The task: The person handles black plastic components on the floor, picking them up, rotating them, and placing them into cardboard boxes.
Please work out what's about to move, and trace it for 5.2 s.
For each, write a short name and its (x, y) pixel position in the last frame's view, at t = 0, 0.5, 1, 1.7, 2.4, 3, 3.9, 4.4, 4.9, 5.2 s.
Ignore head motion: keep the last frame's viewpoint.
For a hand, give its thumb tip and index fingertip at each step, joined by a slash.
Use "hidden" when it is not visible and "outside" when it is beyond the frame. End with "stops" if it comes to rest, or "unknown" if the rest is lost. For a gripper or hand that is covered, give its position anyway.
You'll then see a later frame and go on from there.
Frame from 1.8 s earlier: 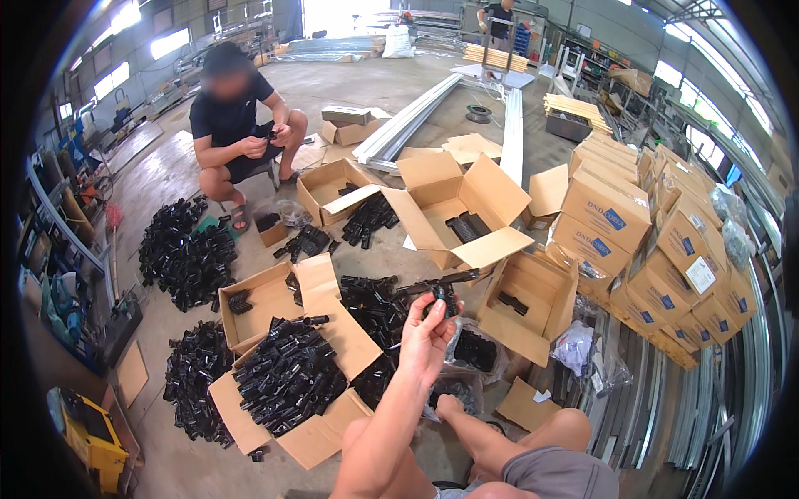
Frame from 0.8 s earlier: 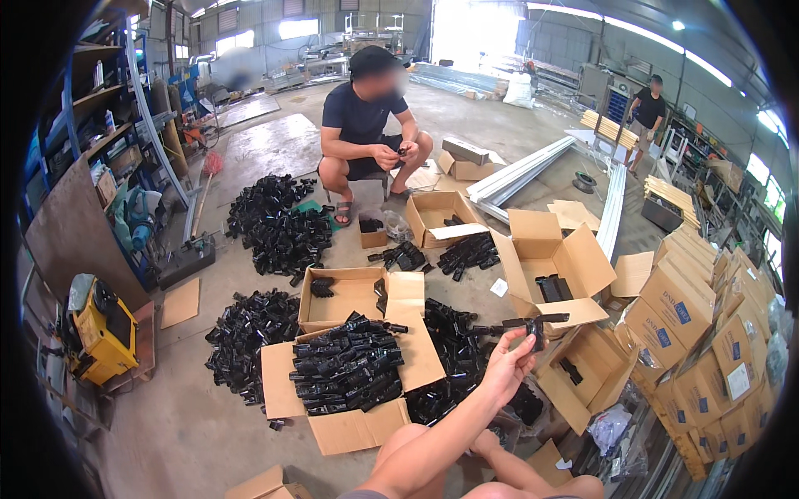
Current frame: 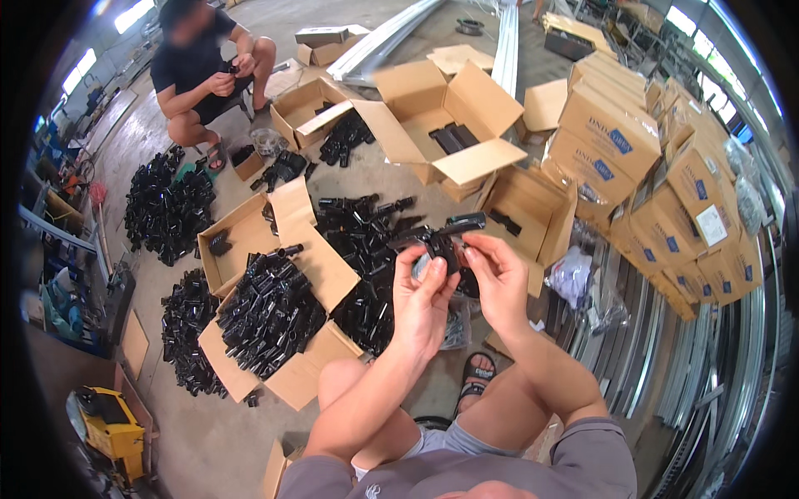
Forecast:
black pipe joint assembly: (437, 240) (450, 242) (450, 242) (447, 247) (448, 247) (448, 246) (451, 250) (455, 249) stops
left hand: (437, 262)/(423, 249) (451, 264)/(433, 250) (455, 268)/(434, 252) (452, 272)/(431, 256) (453, 274)/(431, 258) (452, 271)/(430, 255) (454, 274)/(434, 260) (457, 274)/(436, 259) (446, 274)/(441, 254) (451, 272)/(439, 253)
right hand: (471, 250)/(469, 238) (468, 252)/(467, 241) (466, 251)/(468, 239) (463, 258)/(463, 245) (464, 259)/(465, 246) (463, 261)/(464, 250) (465, 260)/(466, 247) (465, 261)/(471, 246) (468, 272)/(476, 259) (472, 265)/(483, 241)

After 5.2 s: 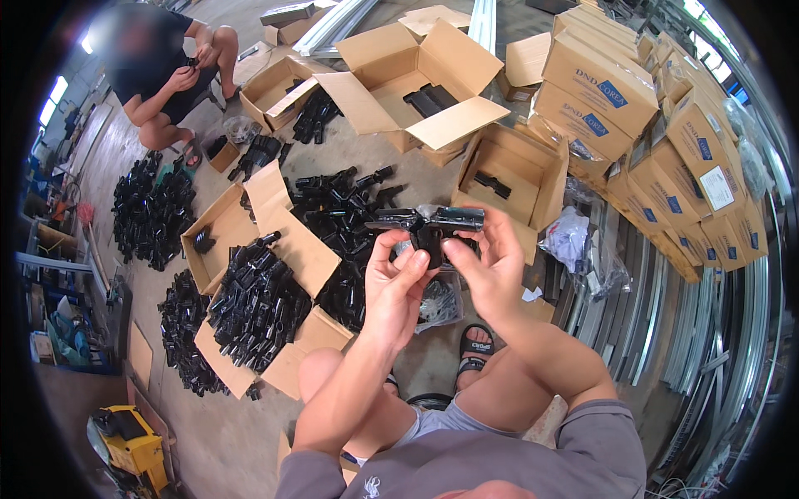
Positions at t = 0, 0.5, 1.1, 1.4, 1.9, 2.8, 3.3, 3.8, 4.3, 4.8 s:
black pipe joint assembly: (427, 228) (429, 249) (399, 242) (402, 246) (401, 243) (405, 264) (428, 281) (429, 286) (430, 290) (445, 275)
black half-shell clamp piece: (493, 185) (493, 185) (493, 185) (490, 180) (494, 196) (363, 273) (432, 287) (443, 284) (442, 289) (471, 273)
left hand: (421, 256)/(407, 234) (443, 279)/(440, 250) (408, 261)/(397, 242) (413, 261)/(402, 243) (418, 261)/(406, 242) (402, 257)/(416, 238) (443, 301)/(428, 279) (439, 311)/(427, 286) (445, 314)/(434, 298) (472, 313)/(466, 265)
right hand: (445, 245)/(455, 217) (461, 245)/(465, 219) (500, 191)/(501, 189) (504, 198)/(505, 195) (515, 195)/(515, 185) (459, 296)/(418, 261) (440, 290)/(439, 252) (443, 291)/(441, 261) (447, 295)/(445, 265) (485, 257)/(481, 231)

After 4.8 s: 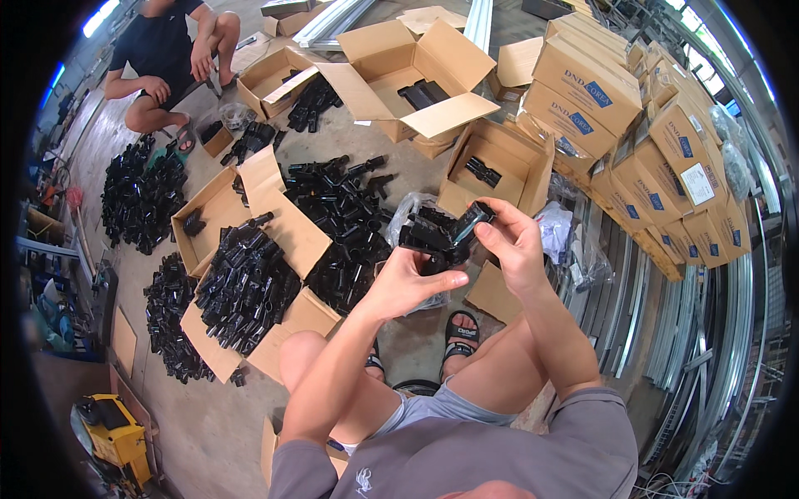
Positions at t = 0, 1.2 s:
black pipe joint assembly: (438, 245) (368, 221)
black half-shell clamp piece: (469, 223) (398, 201)
left hand: (464, 282)/(458, 238) (397, 225)/(383, 207)
right hand: (477, 226)/(473, 204) (448, 218)/(440, 224)

